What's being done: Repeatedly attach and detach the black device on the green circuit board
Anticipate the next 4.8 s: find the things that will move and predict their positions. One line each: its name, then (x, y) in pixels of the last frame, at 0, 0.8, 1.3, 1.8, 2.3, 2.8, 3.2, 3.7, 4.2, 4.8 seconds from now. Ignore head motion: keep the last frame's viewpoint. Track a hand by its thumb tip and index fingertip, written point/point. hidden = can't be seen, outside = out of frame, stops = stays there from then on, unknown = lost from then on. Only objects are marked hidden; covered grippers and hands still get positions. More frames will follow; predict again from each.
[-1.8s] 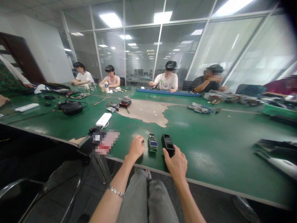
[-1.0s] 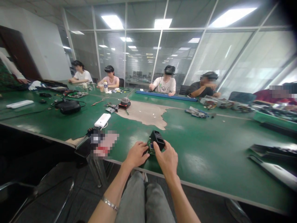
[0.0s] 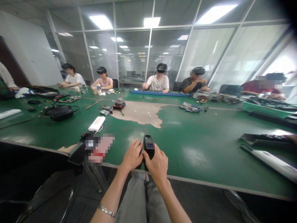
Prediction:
black plastic device casing: (149, 145) (151, 140) (163, 141) (164, 147) (164, 147) (164, 147) (155, 139) (149, 142) (148, 145) (149, 146)
left hand: (143, 152)/(145, 144) (145, 153)/(147, 146) (145, 154)/(146, 144) (145, 152)/(145, 144) (144, 144)/(145, 142) (144, 145)/(145, 143) (144, 146)/(144, 143) (140, 144)/(142, 140) stops
right hand: (147, 151)/(154, 144) (150, 146)/(154, 142) (161, 147)/(166, 142) (163, 151)/(168, 147) (162, 152)/(173, 145) (162, 152)/(168, 147) (154, 144)/(160, 140) (147, 145)/(153, 143) (147, 149)/(152, 146) (147, 151)/(153, 144)

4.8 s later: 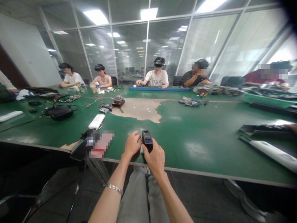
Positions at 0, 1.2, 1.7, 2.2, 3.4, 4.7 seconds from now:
black plastic device casing: (147, 140) (148, 135) (160, 136) (161, 141) (154, 134) (147, 140)
right hand: (145, 145)/(151, 139) (147, 140)/(152, 135) (158, 141)/(164, 136) (159, 145)/(164, 141) (154, 140)/(159, 136) (144, 146)/(154, 138)

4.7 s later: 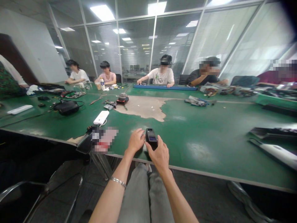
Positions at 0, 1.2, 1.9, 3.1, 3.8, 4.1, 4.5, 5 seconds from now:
black plastic device casing: (151, 138) (156, 130) (168, 139) (168, 139) (153, 132) (151, 134) (151, 137) (152, 137)
right hand: (148, 143)/(159, 135) (154, 136)/(160, 130) (167, 142)/(173, 137) (165, 143)/(175, 139) (152, 135)/(158, 132) (150, 137)/(155, 134) (150, 140)/(157, 135) (150, 142)/(155, 139)

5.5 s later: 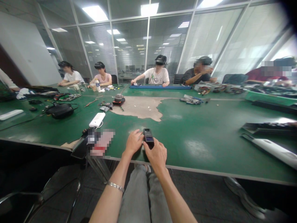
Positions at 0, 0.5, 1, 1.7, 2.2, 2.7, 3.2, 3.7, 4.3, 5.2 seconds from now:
black plastic device casing: (148, 138) (150, 131) (165, 131) (164, 138) (165, 138) (165, 139) (152, 132) (148, 135) (149, 138) (149, 138)
right hand: (147, 142)/(151, 140) (148, 137)/(153, 133) (164, 137)/(169, 133) (163, 144)/(170, 139) (162, 143)/(172, 137) (164, 143)/(169, 138) (151, 136)/(156, 132) (147, 139)/(151, 136) (147, 143)/(152, 135) (147, 143)/(152, 136)

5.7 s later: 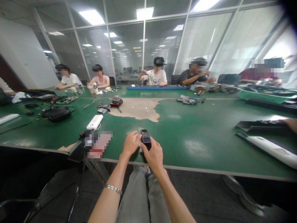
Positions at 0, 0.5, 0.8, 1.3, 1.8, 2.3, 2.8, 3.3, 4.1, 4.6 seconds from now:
black plastic device casing: (146, 139) (146, 134) (149, 130) (161, 134) (160, 138) (159, 139) (159, 139) (159, 139) (149, 133) (145, 136)
right hand: (144, 144)/(148, 137) (144, 140)/(149, 133) (148, 137)/(153, 129) (159, 138)/(165, 132) (158, 142)/(163, 137) (158, 142)/(168, 136) (156, 143)/(167, 137) (156, 144)/(166, 137) (148, 137)/(154, 132) (144, 139)/(149, 135)

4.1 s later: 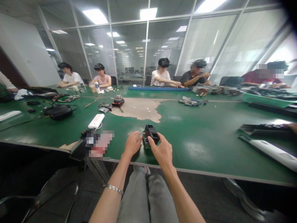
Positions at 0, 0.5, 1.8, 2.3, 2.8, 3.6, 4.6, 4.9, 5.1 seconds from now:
black plastic device casing: (152, 134) (148, 136) (148, 139) (148, 137) (154, 132) (161, 140) (161, 139) (161, 140) (160, 135)
right hand: (151, 138)/(156, 133) (146, 139)/(151, 135) (145, 143)/(151, 138) (146, 141)/(150, 136) (153, 138)/(159, 132) (161, 143)/(166, 138) (160, 144)/(165, 139) (160, 143)/(165, 139) (159, 140)/(163, 136)

